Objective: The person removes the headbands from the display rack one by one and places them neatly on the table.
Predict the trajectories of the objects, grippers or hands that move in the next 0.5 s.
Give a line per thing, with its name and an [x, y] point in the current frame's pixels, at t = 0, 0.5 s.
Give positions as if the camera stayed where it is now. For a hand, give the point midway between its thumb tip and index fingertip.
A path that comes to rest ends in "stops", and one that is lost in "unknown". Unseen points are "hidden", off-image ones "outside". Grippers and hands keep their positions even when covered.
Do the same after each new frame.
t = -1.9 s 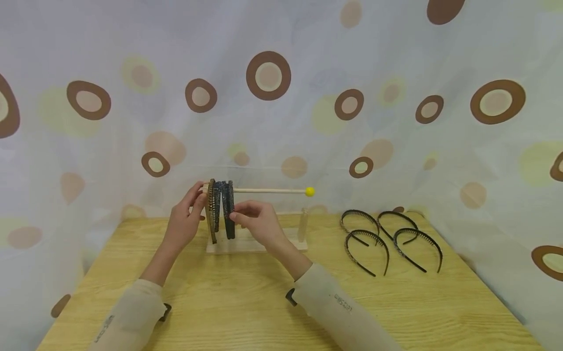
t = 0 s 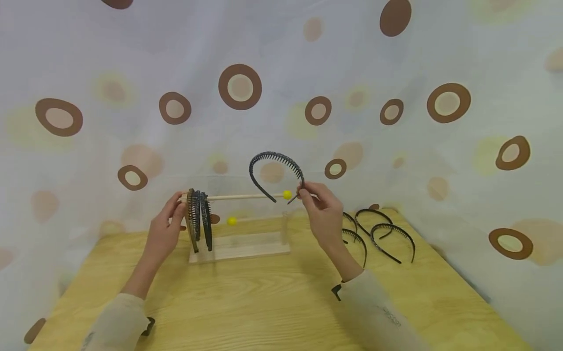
black toothed headband: [276, 175] [314, 189]
right hand: [306, 188] [341, 193]

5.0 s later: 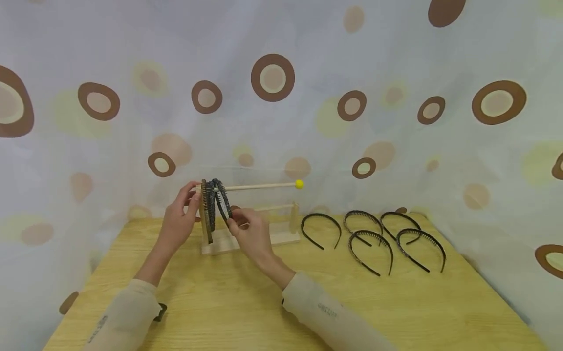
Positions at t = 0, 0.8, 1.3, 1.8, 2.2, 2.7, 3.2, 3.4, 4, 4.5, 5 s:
black toothed headband: [223, 206] [238, 176] [293, 162] [324, 159] [337, 188] [330, 226] [325, 246] [325, 248] [326, 253] stops
right hand: [238, 216] [255, 196] [285, 181] [327, 184] [359, 205] [357, 237] [353, 250] [354, 252] [353, 258] [354, 257] [321, 224]

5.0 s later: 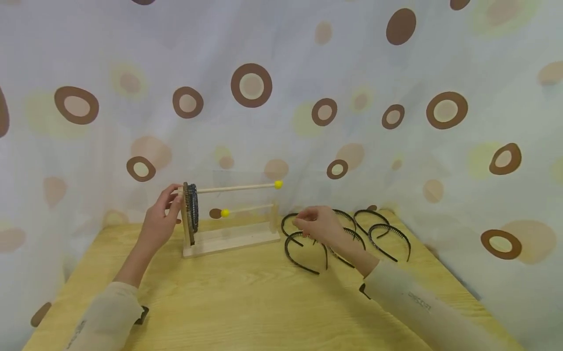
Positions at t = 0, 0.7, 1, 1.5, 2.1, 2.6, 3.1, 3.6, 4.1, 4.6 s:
dark patterned toothed headband: [194, 207] [194, 207] [194, 207] [192, 205] [196, 209] [219, 183] [248, 164] [281, 163] [272, 196] [261, 217]
wooden display rack with yellow knobs: [230, 217] [230, 217] [230, 217] [230, 217] [230, 217] [230, 216] [212, 217] [187, 217] [176, 217] [175, 216]
left hand: [194, 190] [193, 190] [193, 190] [192, 190] [191, 190] [191, 191] [169, 189] [140, 191] [128, 193] [127, 192]
right hand: [300, 220] [229, 213] [210, 215] [202, 220] [206, 218] [229, 198] [262, 177] [303, 174] [296, 196] [285, 209]

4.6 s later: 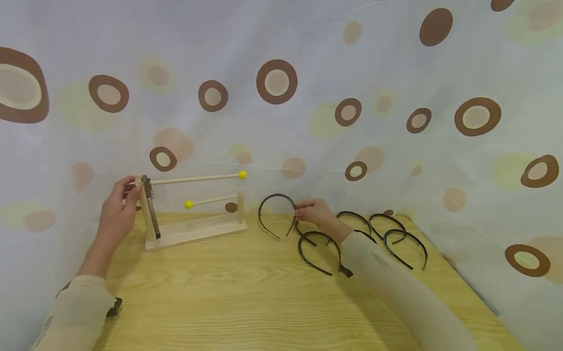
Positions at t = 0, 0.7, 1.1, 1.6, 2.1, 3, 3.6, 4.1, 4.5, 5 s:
dark patterned toothed headband: [277, 214] [275, 223] [274, 227] stops
brown toothed headband: [150, 206] [150, 206] [150, 206] [150, 206] [150, 206] [150, 206] [147, 205] [150, 205] [165, 203] [166, 176]
right hand: [301, 208] [297, 215] [296, 217] [296, 216] [289, 207] [200, 207] [161, 218] [162, 216] [177, 209] [192, 195]

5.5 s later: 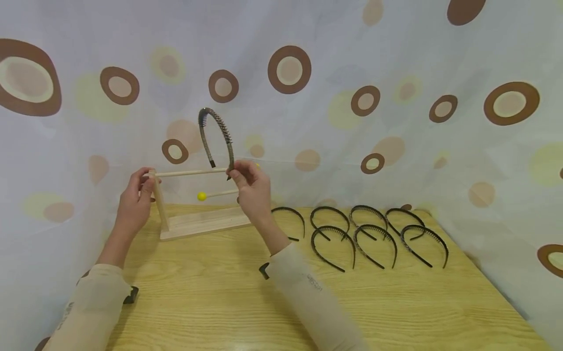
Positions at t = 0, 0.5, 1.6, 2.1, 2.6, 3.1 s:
brown toothed headband: [216, 141] [260, 175] [285, 233] [296, 237] [288, 242] [285, 246]
right hand: [238, 170] [288, 192] [320, 231] [323, 248] [318, 254] [316, 253]

